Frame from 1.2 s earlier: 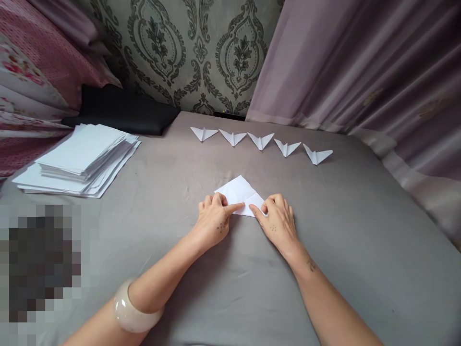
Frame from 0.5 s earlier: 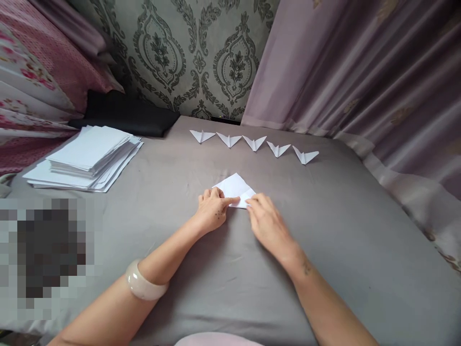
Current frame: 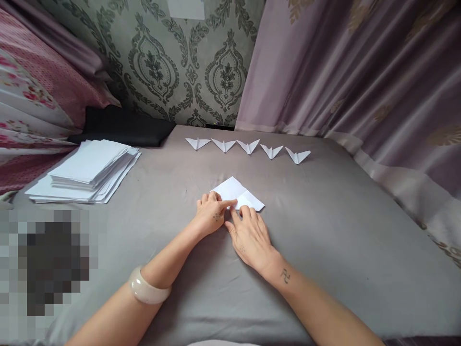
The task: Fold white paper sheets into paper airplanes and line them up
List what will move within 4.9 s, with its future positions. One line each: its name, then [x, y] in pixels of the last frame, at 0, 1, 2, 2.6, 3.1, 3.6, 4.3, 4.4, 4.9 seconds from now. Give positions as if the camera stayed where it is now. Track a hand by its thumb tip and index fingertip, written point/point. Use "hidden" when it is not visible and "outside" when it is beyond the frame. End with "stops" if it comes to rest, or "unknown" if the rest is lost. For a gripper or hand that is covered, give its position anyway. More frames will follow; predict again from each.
partly folded white paper airplane: [237, 195] [235, 194] [226, 192] [227, 198] [228, 201] [230, 196] stops
left hand: [224, 207]/[236, 202] [213, 193]/[212, 194] [213, 194]/[210, 190] [225, 222]/[225, 206] [210, 214]/[223, 200] [230, 216]/[234, 217] [228, 206]/[224, 209] [227, 210]/[224, 213] [222, 203]/[219, 211]
right hand: [228, 222]/[231, 208] [249, 212]/[248, 214] [243, 207]/[240, 196] [248, 208]/[236, 199] [247, 211]/[234, 203] [249, 211]/[238, 212] [252, 213]/[241, 214] [251, 213]/[242, 214] [247, 210]/[241, 213]

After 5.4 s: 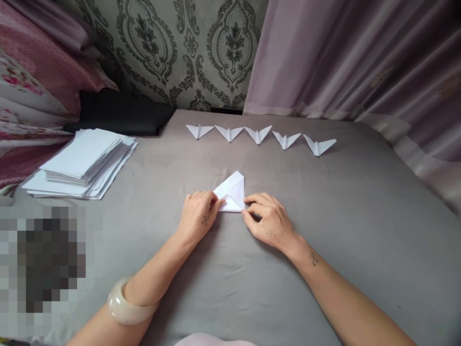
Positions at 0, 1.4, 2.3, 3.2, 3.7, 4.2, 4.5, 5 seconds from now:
left hand: [222, 200]/[216, 206] [220, 198]/[215, 205] [218, 201]/[233, 196] [218, 199]/[232, 194] [219, 198]/[228, 192] [229, 222]/[234, 208] [232, 235]/[235, 211] [228, 233]/[235, 210]
right hand: [247, 211]/[248, 220] [244, 208]/[234, 203] [254, 206]/[242, 202] [243, 224]/[232, 204] [235, 218]/[227, 200] [237, 220]/[227, 200] [236, 221]/[228, 201] [233, 220]/[228, 199]

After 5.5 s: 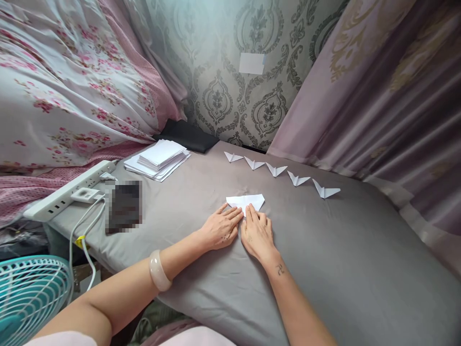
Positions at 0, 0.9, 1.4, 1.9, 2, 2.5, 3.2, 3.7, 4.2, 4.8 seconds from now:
left hand: [237, 226]/[244, 214] [244, 207]/[240, 205] [243, 211]/[248, 211] [244, 215]/[251, 212] [245, 217]/[251, 214] [245, 222]/[248, 206] [246, 219]/[250, 216] [247, 215]/[247, 217] [246, 213]/[244, 218] [240, 215]/[240, 218]
right hand: [245, 222]/[246, 208] [245, 221]/[248, 210] [246, 226]/[245, 213] [247, 226]/[244, 219] [248, 225]/[244, 223] [257, 223]/[255, 209] [257, 223]/[253, 210] [255, 220]/[250, 212] [253, 219]/[248, 216] [252, 216]/[249, 220]

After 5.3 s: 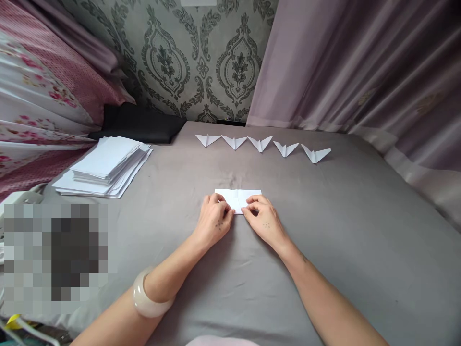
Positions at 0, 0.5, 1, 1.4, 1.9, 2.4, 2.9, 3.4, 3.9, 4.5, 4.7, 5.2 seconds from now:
partly folded white paper airplane: [238, 200] [238, 200] [238, 199] [238, 200] [238, 200] [239, 201] [238, 201] [240, 201] [242, 222] [247, 233] [244, 229] [240, 222]
left hand: [232, 210]/[230, 215] [234, 210]/[231, 215] [232, 210]/[228, 207] [230, 210]/[229, 208] [231, 223]/[241, 213] [235, 223]/[236, 217] [232, 220]/[227, 224] [235, 213]/[233, 211] [238, 206]/[236, 212] [242, 222]/[237, 222] [239, 214]/[234, 219] [232, 209]/[236, 208]
right hand: [244, 208]/[245, 215] [243, 208]/[245, 215] [244, 209]/[248, 212] [245, 211]/[237, 207] [245, 212]/[235, 208] [251, 224]/[238, 210] [257, 222]/[243, 217] [256, 216]/[245, 208] [252, 213]/[249, 216] [250, 215]/[248, 219] [248, 210]/[248, 216] [246, 204]/[245, 205]

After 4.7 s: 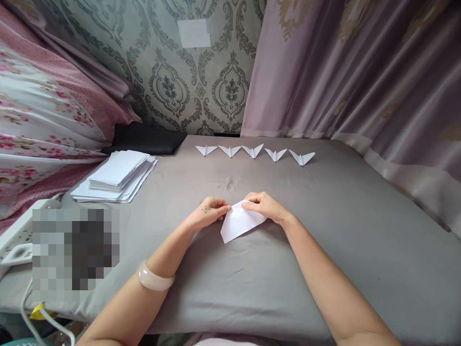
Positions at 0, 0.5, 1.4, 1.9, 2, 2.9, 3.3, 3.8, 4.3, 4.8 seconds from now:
left hand: [235, 208]/[232, 214] [230, 207]/[234, 206] [228, 208]/[236, 207] [226, 210]/[234, 210] [226, 210]/[234, 210] [227, 208]/[235, 207] stops
right hand: [243, 204]/[243, 211] [242, 202]/[241, 203] [242, 203]/[239, 206] [241, 202]/[238, 205] [241, 202]/[239, 205] [246, 206]/[239, 208] [246, 207]/[239, 208] [243, 204]/[239, 202] [245, 205]/[239, 207] [244, 208]/[237, 206]

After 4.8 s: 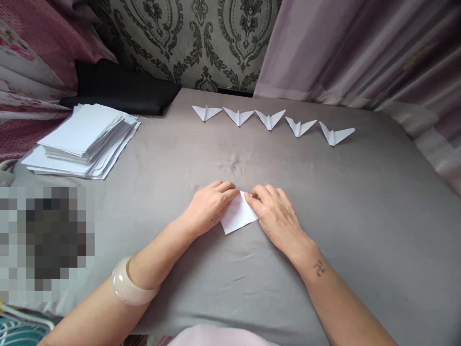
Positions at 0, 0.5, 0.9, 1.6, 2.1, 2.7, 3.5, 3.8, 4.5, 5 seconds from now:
partly folded white paper airplane: [239, 213] [241, 213] [240, 213] [240, 212] [244, 213] [249, 221] [272, 212] [273, 212] [274, 211] [249, 187]
left hand: [232, 196]/[240, 195] [229, 198]/[242, 193] [229, 196]/[242, 194] [230, 197]/[242, 195] [239, 202]/[243, 198] [244, 206]/[241, 206] [260, 201]/[251, 184] [265, 204]/[253, 206] [257, 206]/[247, 213] [236, 190]/[233, 198]
right hand: [253, 202]/[243, 196] [260, 202]/[245, 198] [258, 202]/[247, 196] [265, 209]/[255, 205] [280, 217]/[267, 213] [292, 211]/[283, 209] [262, 200]/[256, 194] [261, 201]/[257, 197] [274, 184]/[267, 184] [254, 197]/[241, 191]

